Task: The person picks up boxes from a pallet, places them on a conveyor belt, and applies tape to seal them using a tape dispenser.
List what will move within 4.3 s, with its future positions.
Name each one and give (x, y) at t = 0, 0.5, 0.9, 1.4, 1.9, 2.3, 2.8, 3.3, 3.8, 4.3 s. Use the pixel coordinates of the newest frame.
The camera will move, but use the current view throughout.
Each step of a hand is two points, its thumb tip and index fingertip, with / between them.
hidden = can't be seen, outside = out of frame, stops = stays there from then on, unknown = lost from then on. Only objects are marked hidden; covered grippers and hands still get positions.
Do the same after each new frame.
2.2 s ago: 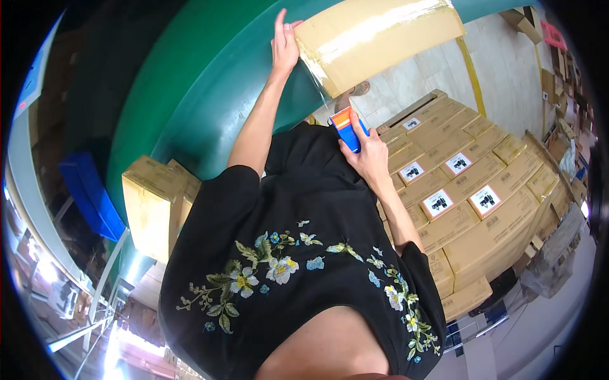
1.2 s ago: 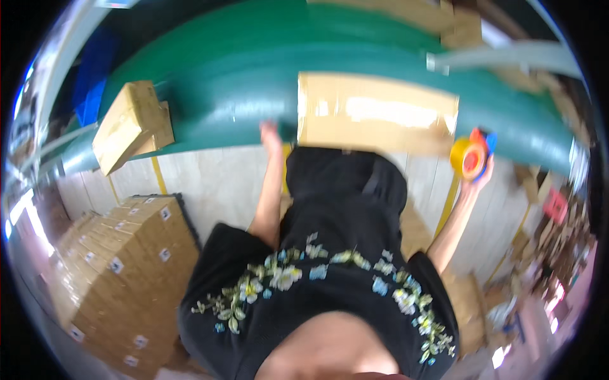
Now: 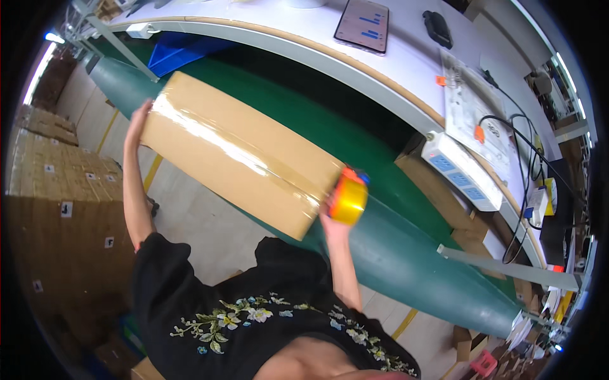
blue and orange tape dispenser: (348, 195) (352, 219) (377, 255) (398, 297) (393, 264) (375, 251) (399, 213) (361, 232) (310, 210) (311, 211)
long brown cardboard box: (242, 154) (192, 129) (194, 119) stops
long brown cardboard box: (430, 185) (430, 185) (430, 185) (431, 186) (326, 223) (330, 226) (337, 222) (333, 225) (333, 226) (324, 224)
left hand: (152, 102)/(155, 105) (164, 94)/(149, 91) (380, 163)/(395, 143) (418, 187)/(422, 188) (303, 250)/(312, 237) (291, 229)/(285, 210) (307, 195)/(290, 173) (295, 177)/(289, 180) (289, 169)/(292, 171) (284, 170)/(288, 173)
right hand: (365, 196)/(352, 182) (375, 217)/(359, 206) (399, 257)/(385, 247) (413, 308)/(413, 289) (412, 258)/(398, 247) (388, 240)/(379, 236) (413, 204)/(398, 192) (374, 220)/(365, 214) (310, 221)/(309, 195) (313, 222)/(309, 197)

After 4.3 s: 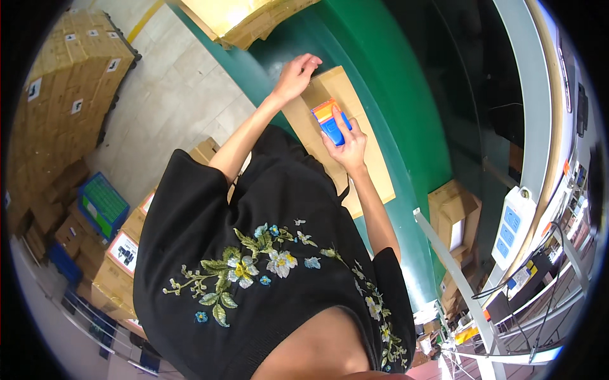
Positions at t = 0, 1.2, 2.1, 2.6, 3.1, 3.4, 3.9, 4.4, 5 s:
blue and orange tape dispenser: (331, 122) (349, 150) (344, 147) (371, 217) (363, 211) (361, 213) (355, 254) (354, 224) (347, 206)
long brown cardboard box: (340, 142) (337, 139) (348, 148) (344, 151) (358, 159) (362, 162) (369, 190) (369, 190) (358, 162)
left hand: (319, 60)/(319, 63) (303, 73)/(300, 65) (367, 98)/(365, 87) (330, 60)/(326, 48) (364, 195)/(379, 191) (362, 185)/(371, 178) (375, 200)/(367, 194) (396, 175)/(394, 175) (390, 167)/(395, 157)
right hand: (327, 133)/(337, 106) (343, 160)/(355, 136) (337, 159)/(347, 136) (363, 226)/(371, 206) (361, 204)/(366, 198) (361, 210)/(367, 210) (349, 250)/(365, 258) (342, 223)/(364, 225) (337, 204)/(356, 209)

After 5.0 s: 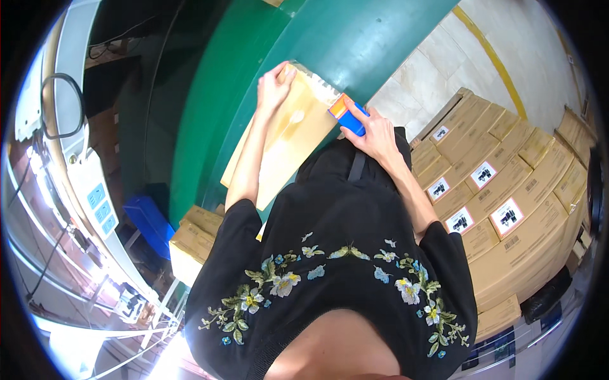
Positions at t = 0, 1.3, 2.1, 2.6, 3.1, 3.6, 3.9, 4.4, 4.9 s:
blue and orange tape dispenser: (348, 114) (377, 94) (314, 136) (320, 142) (319, 132) (350, 151) (404, 112) outside outside
long brown cardboard box: (284, 133) (281, 126) (332, 60) (332, 60) (337, 59) (335, 65) (334, 64) (354, 46) (333, 59)
left hand: (290, 64)/(282, 57) (248, 69)/(242, 63) (266, 121)/(274, 117) (268, 83)/(268, 85) (285, 79)/(281, 71) (267, 84)/(278, 72) (267, 92)/(274, 84) (315, 103)/(317, 100) (289, 107)/(293, 100)
right hand: (349, 128)/(350, 99) (365, 114)/(360, 100) (323, 153)/(310, 114) (323, 157)/(317, 124) (322, 145)/(320, 113) (343, 141)/(345, 131) (401, 93)/(399, 83) outside outside

